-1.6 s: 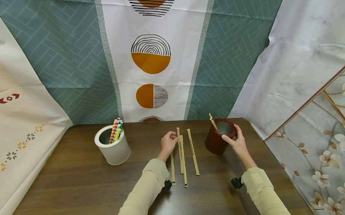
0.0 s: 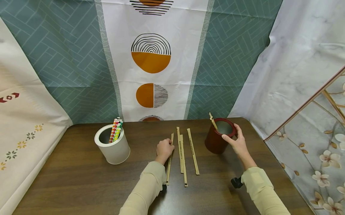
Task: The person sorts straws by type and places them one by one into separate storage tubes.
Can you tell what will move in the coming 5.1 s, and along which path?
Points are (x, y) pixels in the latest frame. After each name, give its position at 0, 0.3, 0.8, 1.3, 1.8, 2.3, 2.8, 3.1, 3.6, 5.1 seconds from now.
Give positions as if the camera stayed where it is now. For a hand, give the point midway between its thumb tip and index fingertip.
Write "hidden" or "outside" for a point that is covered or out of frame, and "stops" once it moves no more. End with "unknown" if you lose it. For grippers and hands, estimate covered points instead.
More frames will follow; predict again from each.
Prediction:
brown paper-wrapped straw: (170, 159) (170, 160) (173, 160) (180, 152) (184, 138) (192, 122) (197, 112) (199, 111) (205, 114) (214, 122)
left hand: (171, 145) (170, 146) (172, 145) (176, 137) (178, 124) (182, 111) (187, 104) (191, 105) (199, 108) (185, 128)

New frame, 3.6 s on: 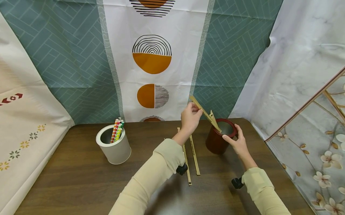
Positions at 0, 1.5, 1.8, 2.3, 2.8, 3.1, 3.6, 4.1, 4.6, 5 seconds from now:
brown paper-wrapped straw: (206, 114) (215, 122) (215, 122) hidden hidden hidden hidden hidden hidden hidden
brown paper-wrapped straw: (179, 130) (179, 130) (179, 130) (179, 130) (181, 150) (181, 153) (182, 161) (181, 162) (176, 163) (174, 163)
left hand: (199, 108) (185, 129) (182, 134) (181, 140) (183, 145) (183, 146) (184, 148) (180, 148) (177, 148) (175, 148)

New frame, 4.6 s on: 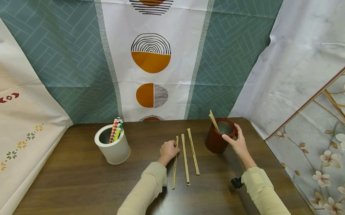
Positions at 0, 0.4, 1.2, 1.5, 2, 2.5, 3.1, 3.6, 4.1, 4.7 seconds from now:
brown paper-wrapped straw: (175, 162) (173, 163) (181, 149) (184, 140) (193, 123) (198, 112) (205, 114) (209, 117) (215, 123) hidden
left hand: (176, 148) (174, 148) (178, 134) (179, 125) (183, 112) (188, 105) (198, 108) (205, 114) (203, 118) (190, 130)

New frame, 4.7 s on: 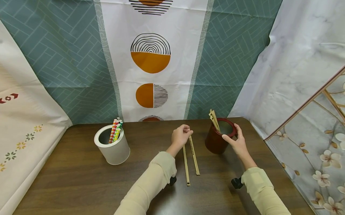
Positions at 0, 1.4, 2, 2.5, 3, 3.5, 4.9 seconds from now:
brown paper-wrapped straw: (185, 160) (184, 160) (182, 147) (177, 159) (175, 160) (177, 155) (197, 112)
left hand: (190, 130) (184, 147) (182, 149) (181, 150) (177, 151) (179, 141) (187, 106)

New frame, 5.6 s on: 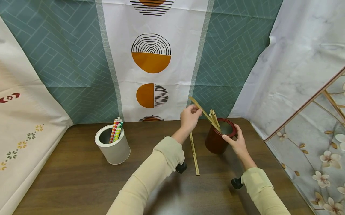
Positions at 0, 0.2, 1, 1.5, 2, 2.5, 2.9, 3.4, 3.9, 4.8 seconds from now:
brown paper-wrapped straw: (205, 114) (207, 116) (215, 122) hidden hidden hidden hidden hidden hidden hidden
brown paper-wrapped straw: (194, 152) (194, 152) (194, 152) (194, 152) (194, 152) (192, 155) (189, 162) (190, 162) (189, 164) (183, 166)
left hand: (200, 109) (202, 112) (201, 124) (196, 137) (198, 151) (195, 151) (193, 151) (191, 149) (189, 150) (187, 154)

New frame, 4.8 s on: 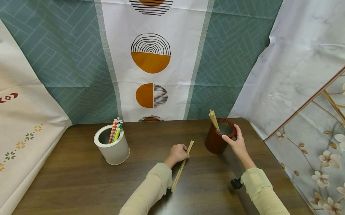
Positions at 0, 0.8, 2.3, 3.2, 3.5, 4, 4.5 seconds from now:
brown paper-wrapped straw: (182, 166) (186, 162) (200, 114) (210, 118) (214, 122) hidden hidden
left hand: (187, 154) (190, 151) (191, 108) (206, 116) (209, 122) (205, 126) (196, 127)

